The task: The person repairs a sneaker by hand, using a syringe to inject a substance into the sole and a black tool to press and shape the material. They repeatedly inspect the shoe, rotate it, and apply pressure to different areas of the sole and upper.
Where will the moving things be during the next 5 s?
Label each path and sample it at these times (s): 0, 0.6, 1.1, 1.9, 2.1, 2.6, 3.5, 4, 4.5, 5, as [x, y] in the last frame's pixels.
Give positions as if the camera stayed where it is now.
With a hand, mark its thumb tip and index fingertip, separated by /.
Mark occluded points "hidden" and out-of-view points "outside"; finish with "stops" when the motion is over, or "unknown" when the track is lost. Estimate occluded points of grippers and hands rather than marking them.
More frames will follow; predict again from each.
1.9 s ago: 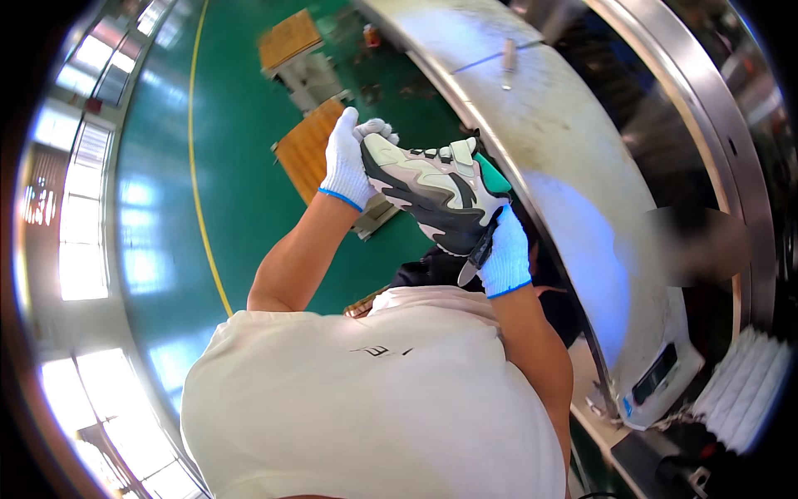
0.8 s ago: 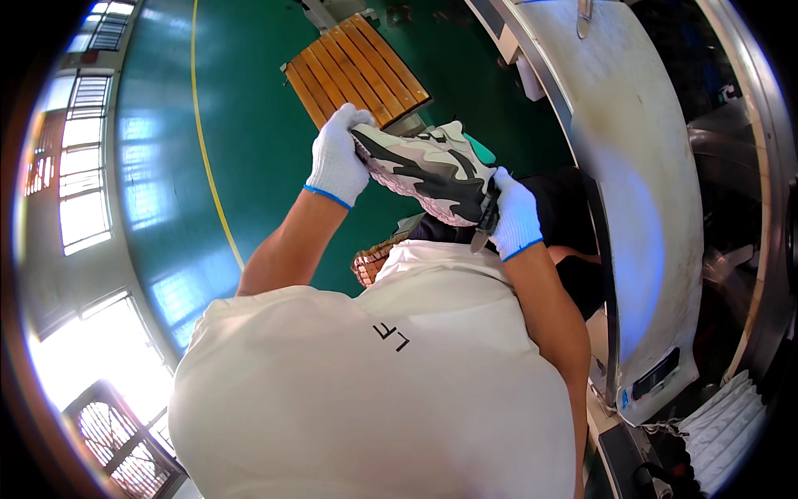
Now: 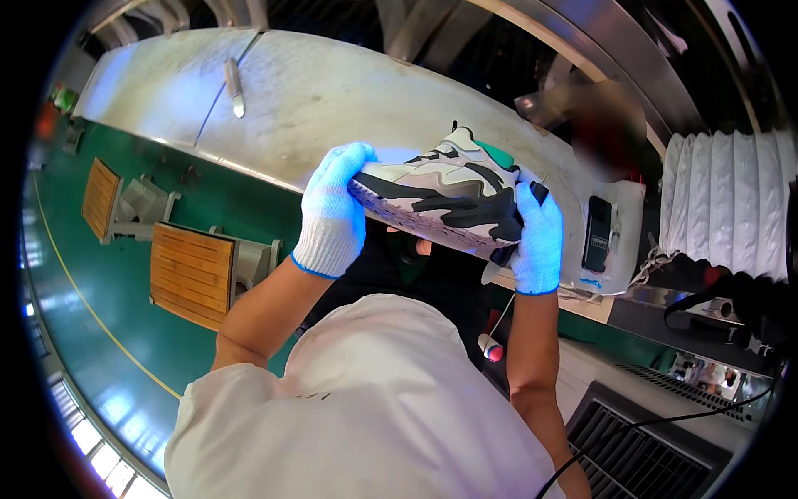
grey and black sneaker with green last: [443, 191] [428, 200] [419, 209] [414, 204] [424, 198] [434, 205] [425, 205] [420, 196] [417, 178] [414, 186]
black-handled knife: [501, 257] [527, 227] [459, 155] [458, 159] [483, 158] [501, 172] [528, 195] stops
clear plastic syringe: [616, 231] [616, 231] [616, 231] [616, 231] [616, 231] [616, 231] [616, 231] [616, 231] [584, 223] [538, 213]
left hand: [358, 152]/[369, 151] [389, 235]/[399, 166] [405, 229]/[419, 168] [407, 225]/[415, 174] [400, 224]/[416, 167] [397, 230]/[398, 188] [389, 234]/[386, 191] [368, 219]/[389, 165] [366, 163]/[385, 103] [351, 225]/[337, 233]
right hand: [519, 185]/[513, 168] [556, 179]/[529, 174] [505, 88]/[466, 97] [484, 81]/[450, 98] [504, 96]/[473, 111] [539, 178]/[527, 160] [489, 193]/[474, 167] [468, 186]/[471, 191] [594, 246]/[611, 239] [542, 246]/[553, 219]

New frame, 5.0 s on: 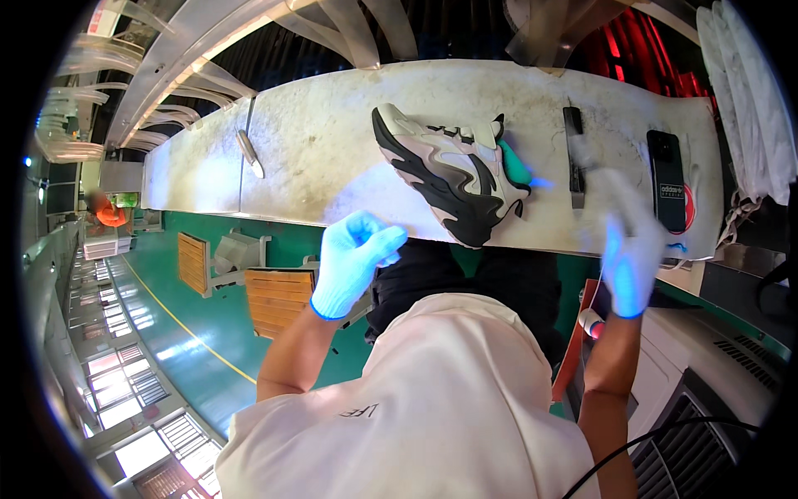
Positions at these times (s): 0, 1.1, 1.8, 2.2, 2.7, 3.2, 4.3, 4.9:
grey and black sneaker with green last: [451, 175] [451, 170] [443, 168] [443, 168] [443, 168] [435, 162] [426, 158] [432, 159]
clear plastic syringe: [590, 168] [496, 70] [534, 183] [496, 188] [529, 176] [505, 195] [501, 185] [505, 186]
left hand: [397, 230]/[387, 240] [451, 204]/[444, 221] [408, 182]/[393, 163] [441, 170]/[439, 154] [333, 110]/[326, 92] [451, 203]/[433, 224] [451, 207]/[439, 227] [447, 205]/[441, 221]
right hand: [606, 206]/[609, 171] [506, 75]/[518, 68] [533, 204]/[534, 168] [527, 212]/[519, 181] [549, 203]/[543, 175] [535, 215]/[521, 184] [537, 196]/[520, 173] [539, 199]/[520, 178]

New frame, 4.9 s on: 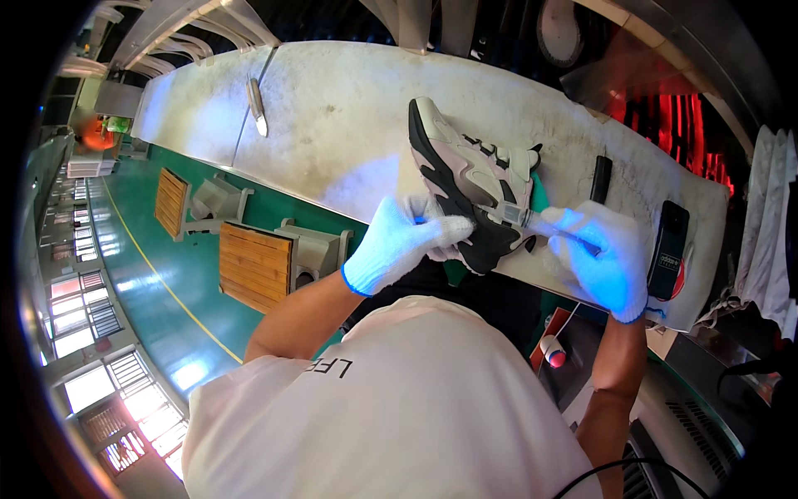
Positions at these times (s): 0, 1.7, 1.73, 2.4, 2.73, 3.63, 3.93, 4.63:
clear plastic syringe: [526, 220] [520, 217] [519, 217] [520, 220] [523, 226] [509, 230] [514, 232] [520, 223]
left hand: [461, 220]/[449, 234] [442, 203]/[443, 213] [441, 203]/[442, 213] [440, 194]/[435, 214] [441, 196]/[435, 213] [441, 234]/[437, 202] [437, 255]/[468, 240] [429, 247]/[467, 245]
right hand: [555, 240]/[545, 217] [552, 235]/[544, 215] [552, 235]/[543, 215] [552, 240]/[541, 221] [548, 249]/[540, 223] [535, 260]/[526, 239] [538, 266]/[535, 236] [549, 245]/[539, 223]

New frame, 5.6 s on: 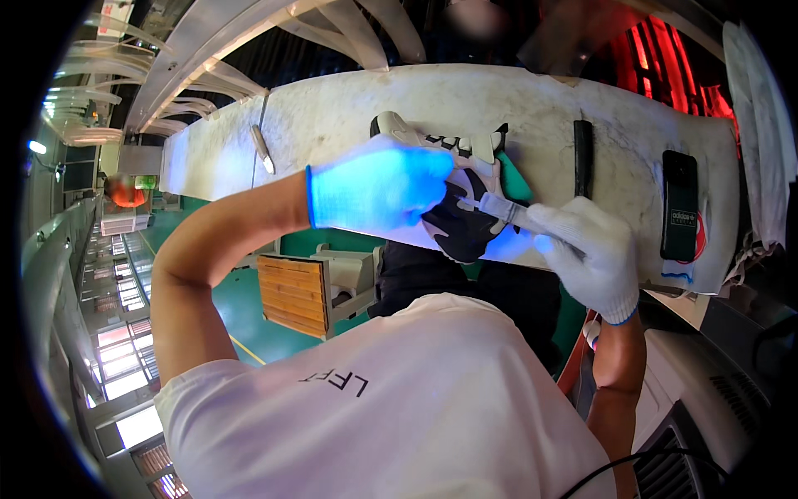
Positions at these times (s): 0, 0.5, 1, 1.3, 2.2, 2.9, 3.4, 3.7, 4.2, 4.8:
grey and black sneaker with green last: [459, 185] [442, 178] [442, 178] [442, 178] [443, 181] [442, 177] [446, 182] [448, 178] [455, 182] [458, 181]
clear plastic syringe: [510, 212] [499, 195] [485, 194] [485, 190] [486, 190] [488, 197] [485, 215] [475, 206] stops
left hand: [419, 209]/[421, 200] [426, 210]/[422, 226] [438, 213]/[441, 221] [424, 201]/[426, 213] [420, 205]/[420, 212] [426, 230]/[410, 213] [422, 261]/[452, 244] [424, 260]/[451, 240] [431, 216]/[433, 147] [429, 225]/[437, 156]
right hand: [543, 236]/[530, 211] [535, 220]/[515, 195] [522, 214]/[507, 193] [524, 206]/[505, 185] [523, 204]/[506, 186] [532, 208]/[510, 192] [520, 242]/[500, 213] [515, 239]/[487, 211] [511, 231]/[487, 207] [505, 230]/[493, 205]

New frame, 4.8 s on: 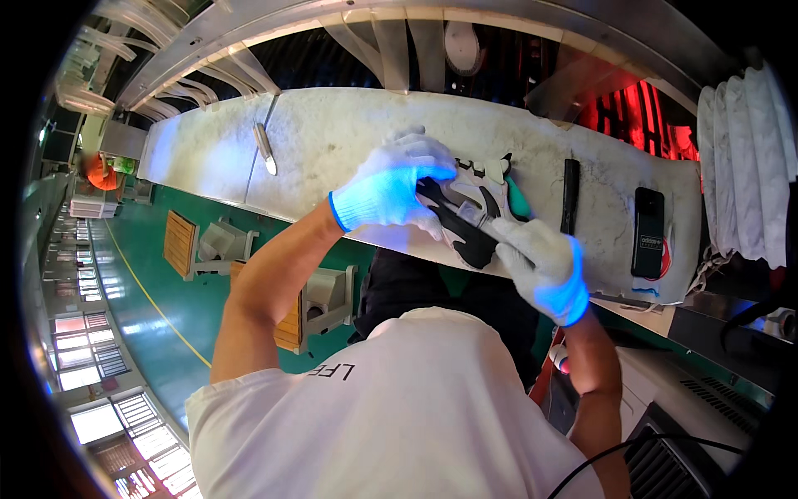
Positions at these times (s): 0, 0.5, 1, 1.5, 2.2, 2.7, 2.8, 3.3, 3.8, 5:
grey and black sneaker with green last: [464, 200] [471, 202] [466, 195] [459, 196] [457, 208] [460, 187] [458, 181] [319, 116] [314, 138] [314, 138]
black-handled knife: [570, 200] [570, 200] [570, 200] [570, 200] [570, 200] [570, 200] [570, 200] [570, 200] [582, 189] [587, 197]
clear plastic syringe: [484, 222] [590, 223] [646, 238] [677, 224] [671, 231] stops
left hand: [435, 237]/[450, 175] [445, 228]/[451, 164] [447, 223]/[440, 164] [437, 232]/[424, 186] [437, 246]/[416, 206] [427, 227]/[427, 166] [422, 225]/[420, 164] [329, 153]/[293, 132] [461, 109]/[445, 71] [431, 76]/[450, 85]
right hand: [505, 245]/[500, 221] [580, 245]/[592, 223] [635, 261]/[652, 249] [673, 235]/[676, 239] [522, 200]/[531, 173] [514, 185]/[516, 167] [516, 186]/[519, 166] [499, 208]/[514, 184] [567, 216]/[574, 201] [578, 218]/[591, 198]

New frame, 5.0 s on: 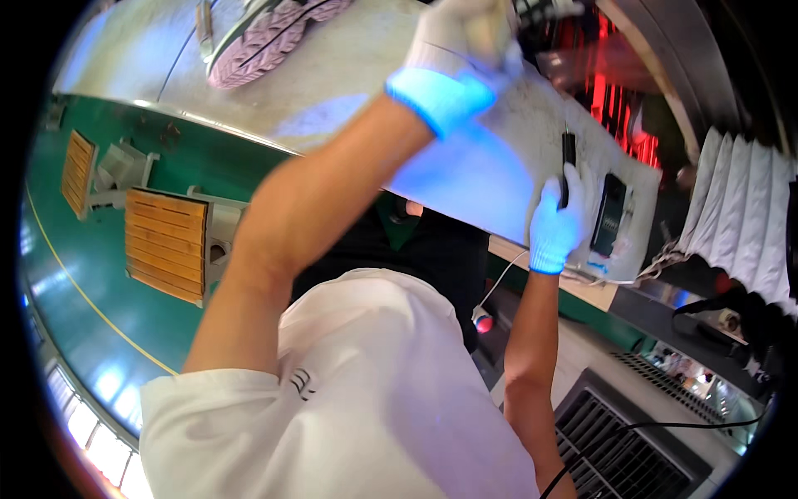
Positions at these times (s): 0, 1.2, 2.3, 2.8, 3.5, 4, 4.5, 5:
sneaker upper on green last: [530, 15] [419, 147] [527, 196] [533, 214] [522, 224] [520, 228] [517, 232] [515, 216]
black and pink shoe sole: hidden outside [525, 281] [531, 294] [523, 310] [505, 305] [488, 333] [453, 289]
left hand: outside/[494, 11] [385, 223]/[384, 196] [523, 243]/[534, 187] [499, 301]/[517, 283] [520, 324]/[493, 305] [491, 324]/[504, 263] [456, 321]/[479, 275] [452, 320]/[471, 249]
right hand: [552, 185]/[568, 170] [620, 67]/[639, 31] [552, 280]/[570, 237] [534, 305]/[559, 272] [508, 311]/[543, 306] [494, 303]/[557, 262] [442, 323]/[505, 287] [438, 294]/[536, 239]

